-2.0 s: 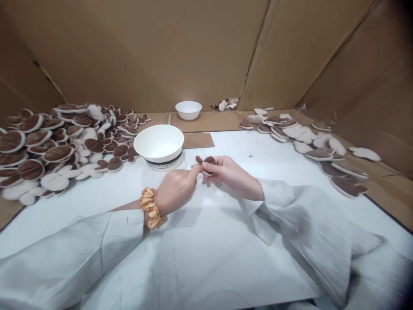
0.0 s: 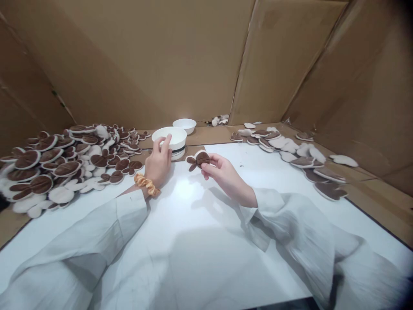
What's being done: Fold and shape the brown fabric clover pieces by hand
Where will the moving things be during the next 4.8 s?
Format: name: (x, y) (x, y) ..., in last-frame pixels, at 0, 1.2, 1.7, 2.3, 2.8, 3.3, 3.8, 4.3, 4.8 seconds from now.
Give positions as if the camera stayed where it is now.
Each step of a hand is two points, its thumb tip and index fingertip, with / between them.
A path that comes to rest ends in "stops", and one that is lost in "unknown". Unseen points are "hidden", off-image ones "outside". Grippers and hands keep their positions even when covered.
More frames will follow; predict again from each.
brown fabric clover piece: (199, 160) (197, 174) (196, 176) (197, 178) (196, 182) (195, 185) (202, 169) (197, 181) (195, 188)
left hand: (172, 151)/(173, 140) (195, 177)/(194, 176) (197, 179)/(193, 182) (197, 178)/(194, 178) (195, 179)/(192, 183) (196, 180)/(197, 185) (194, 176)/(195, 171) (193, 178)/(194, 181) (197, 179)/(197, 186)
right hand: (201, 164)/(202, 162) (196, 179)/(200, 177) (196, 182)/(200, 180) (203, 178)/(204, 180) (198, 174)/(200, 180) (199, 178)/(201, 184) (206, 169)/(206, 173) (203, 184)/(196, 170) (199, 185)/(198, 180)

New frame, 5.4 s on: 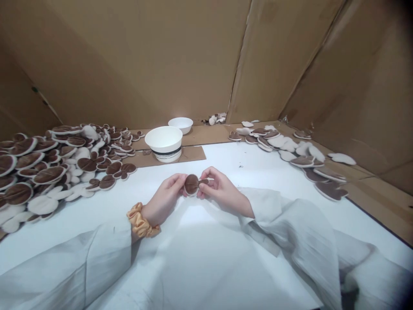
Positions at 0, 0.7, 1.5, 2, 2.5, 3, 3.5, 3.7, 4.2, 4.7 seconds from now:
brown fabric clover piece: (194, 183) (196, 182) (197, 183) (195, 187) (195, 184) (196, 189) (197, 192) (200, 184) stops
left hand: (190, 176)/(193, 184) (196, 189)/(189, 169) (194, 188)/(183, 174) (196, 192)/(189, 175) (197, 189)/(194, 182) (194, 192)/(194, 191) (191, 190)/(197, 189) (188, 183)/(189, 179) (194, 188)/(192, 183) (194, 189)/(191, 187)
right hand: (199, 185)/(204, 181) (198, 184)/(206, 179) (198, 187)/(209, 183) (196, 190)/(195, 196) (197, 189)/(199, 189) (199, 196)/(200, 192) (201, 193)/(206, 192) (202, 186)/(206, 184) (201, 187)/(203, 177) (202, 190)/(203, 184)

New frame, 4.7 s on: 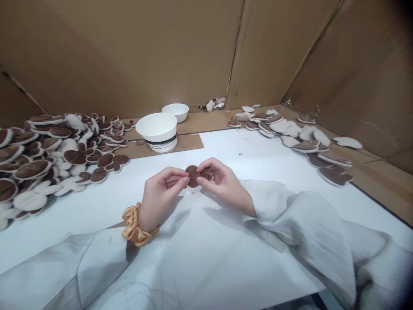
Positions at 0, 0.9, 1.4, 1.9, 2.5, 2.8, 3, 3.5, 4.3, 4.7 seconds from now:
brown fabric clover piece: (196, 176) (194, 172) (194, 173) (191, 177) (192, 177) (192, 178) (192, 177) (191, 178) (188, 185) (189, 187)
left hand: (190, 179)/(187, 177) (191, 177)/(190, 162) (192, 177)/(191, 165) (195, 182)/(190, 169) (196, 183)/(190, 171) (195, 183)/(190, 173) (197, 182)/(191, 173) (196, 181)/(195, 176) (197, 186)/(195, 192) (194, 191)/(195, 197)
right hand: (199, 179)/(199, 173) (199, 175)/(202, 161) (200, 170)/(203, 164) (198, 175)/(200, 169) (192, 178)/(196, 183) (196, 180)/(199, 181) (197, 178)/(201, 182) (196, 178)/(197, 174) (195, 183)/(196, 185) (195, 183)/(196, 191)

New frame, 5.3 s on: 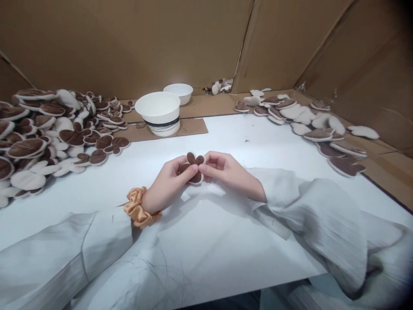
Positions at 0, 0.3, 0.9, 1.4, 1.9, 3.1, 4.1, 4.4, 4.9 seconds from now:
brown fabric clover piece: (192, 168) (194, 170) (190, 169) (189, 168) (193, 172) (199, 175) (197, 162) (198, 158) (201, 162)
left hand: (201, 166)/(197, 175) (204, 171)/(202, 173) (197, 174)/(197, 178) (197, 170)/(196, 173) (195, 180)/(195, 184) (204, 179)/(201, 174) (197, 167)/(196, 153) (194, 162)/(192, 146) (194, 160)/(194, 154)
right hand: (196, 167)/(205, 170) (200, 162)/(207, 172) (199, 161)/(205, 172) (199, 165)/(200, 167) (202, 175)/(203, 178) (203, 162)/(199, 161) (207, 164)/(199, 147) (210, 162)/(203, 149) (211, 166)/(203, 158)

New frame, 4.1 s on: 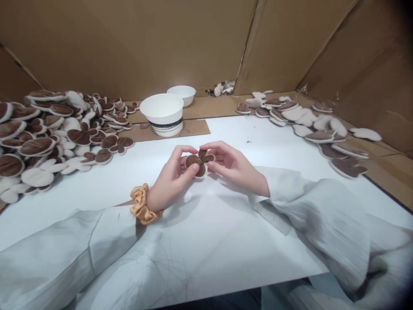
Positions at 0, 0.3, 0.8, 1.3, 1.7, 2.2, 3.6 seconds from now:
brown fabric clover piece: (199, 162) (200, 158) (203, 161) (204, 163) (205, 161) (146, 125) (36, 117)
left hand: (199, 166)/(198, 153) (196, 162)/(194, 146) (196, 159)/(197, 154) (200, 166)/(199, 157) (202, 168)/(201, 157) (148, 139)/(138, 135) (41, 121)/(28, 105)
right hand: (208, 163)/(201, 147) (212, 161)/(205, 149) (213, 166)/(205, 157) (214, 166)/(207, 158) (214, 165)/(208, 156) (217, 160)/(216, 145) (218, 169)/(213, 162)

